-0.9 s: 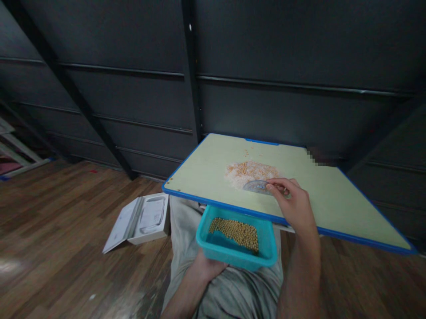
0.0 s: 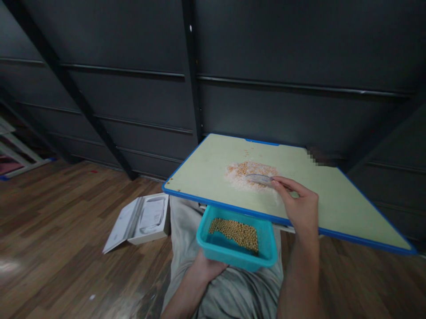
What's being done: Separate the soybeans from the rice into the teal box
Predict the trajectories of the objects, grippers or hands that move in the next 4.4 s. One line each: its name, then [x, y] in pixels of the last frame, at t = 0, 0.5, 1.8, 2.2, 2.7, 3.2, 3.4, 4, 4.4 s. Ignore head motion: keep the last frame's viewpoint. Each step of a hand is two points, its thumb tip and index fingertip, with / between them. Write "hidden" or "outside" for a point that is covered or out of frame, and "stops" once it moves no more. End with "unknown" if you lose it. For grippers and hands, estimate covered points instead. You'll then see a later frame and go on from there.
clear plastic protractor: [261, 180] [260, 182] [260, 187] [260, 186] [258, 189] [257, 190] [257, 190] [254, 195] [251, 200]
right hand: [273, 182]/[271, 180] [272, 184]/[268, 182] [269, 186]/[266, 183] [269, 185]/[266, 182] [267, 187]/[265, 184] [267, 188]/[265, 185] [267, 188]/[264, 186] [264, 192]/[261, 191] [260, 198]/[257, 196]

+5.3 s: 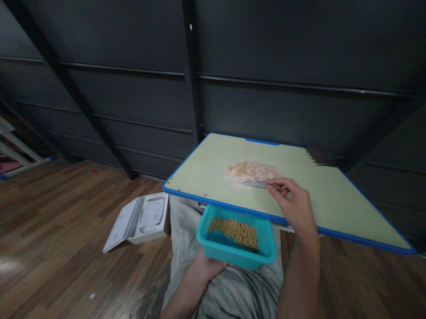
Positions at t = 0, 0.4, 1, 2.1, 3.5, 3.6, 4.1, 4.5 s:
clear plastic protractor: [257, 184] [260, 181] [258, 186] [257, 191] [252, 194] [252, 196] [250, 199] [250, 200]
right hand: [269, 186]/[266, 186] [270, 185]/[267, 184] [269, 186]/[266, 183] [267, 189]/[264, 187] [263, 194]/[260, 191] [262, 195]/[259, 192] [261, 197]/[258, 196] [261, 199]/[258, 197]

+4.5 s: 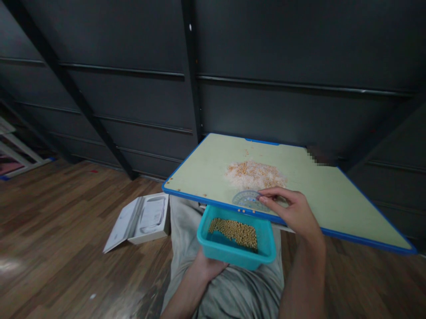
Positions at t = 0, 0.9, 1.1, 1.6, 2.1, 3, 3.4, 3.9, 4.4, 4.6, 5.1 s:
clear plastic protractor: [250, 200] [256, 186] [255, 188] [253, 193] [255, 191] [253, 192] [260, 183] [260, 185] [259, 187] stops
right hand: [261, 199]/[258, 197] [267, 187]/[266, 184] [266, 188]/[264, 186] [264, 193]/[261, 191] [265, 191]/[264, 190] [264, 191]/[262, 190] [270, 183]/[269, 184] [270, 184]/[267, 182] stops

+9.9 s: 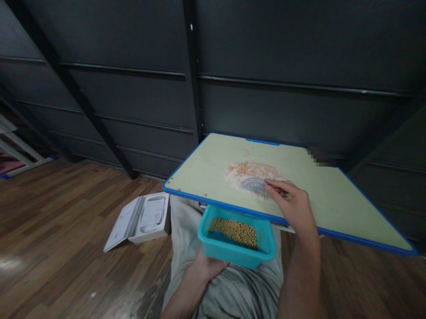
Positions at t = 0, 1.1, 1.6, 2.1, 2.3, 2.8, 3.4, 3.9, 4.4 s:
clear plastic protractor: [257, 187] [256, 188] [253, 190] [252, 194] [251, 195] [251, 198] [250, 194] [256, 185] [272, 174]
right hand: [267, 187]/[263, 182] [265, 189]/[264, 188] [263, 191]/[261, 190] [262, 195]/[259, 193] [261, 195]/[259, 194] [260, 198]/[258, 196] [262, 194]/[259, 192] [268, 186]/[264, 185] [281, 178]/[283, 176]

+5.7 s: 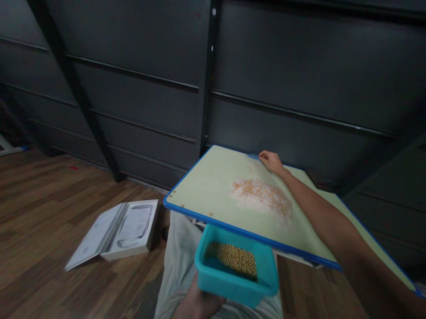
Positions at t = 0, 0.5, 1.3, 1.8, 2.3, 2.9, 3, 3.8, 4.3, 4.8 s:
clear plastic protractor: [256, 158] [252, 166] [244, 177] [246, 178] [255, 187] [250, 192] [248, 193] [282, 182] [263, 212] [260, 217]
left hand: [227, 262]/[230, 242] [226, 257]/[230, 241] [224, 258]/[229, 242] [223, 255]/[227, 249] [224, 254]/[229, 239] [220, 245]/[229, 248] [221, 245]/[229, 248] [223, 255]/[226, 244] [224, 255]/[227, 239] [222, 250]/[227, 245]
right hand: [260, 158]/[257, 159] [258, 165]/[256, 165] [249, 176]/[247, 176] [252, 178]/[250, 177] [261, 184]/[258, 184] [261, 194]/[261, 193] [261, 195]/[261, 195] [296, 184]/[293, 183] [274, 212]/[271, 211] [269, 217]/[267, 216]

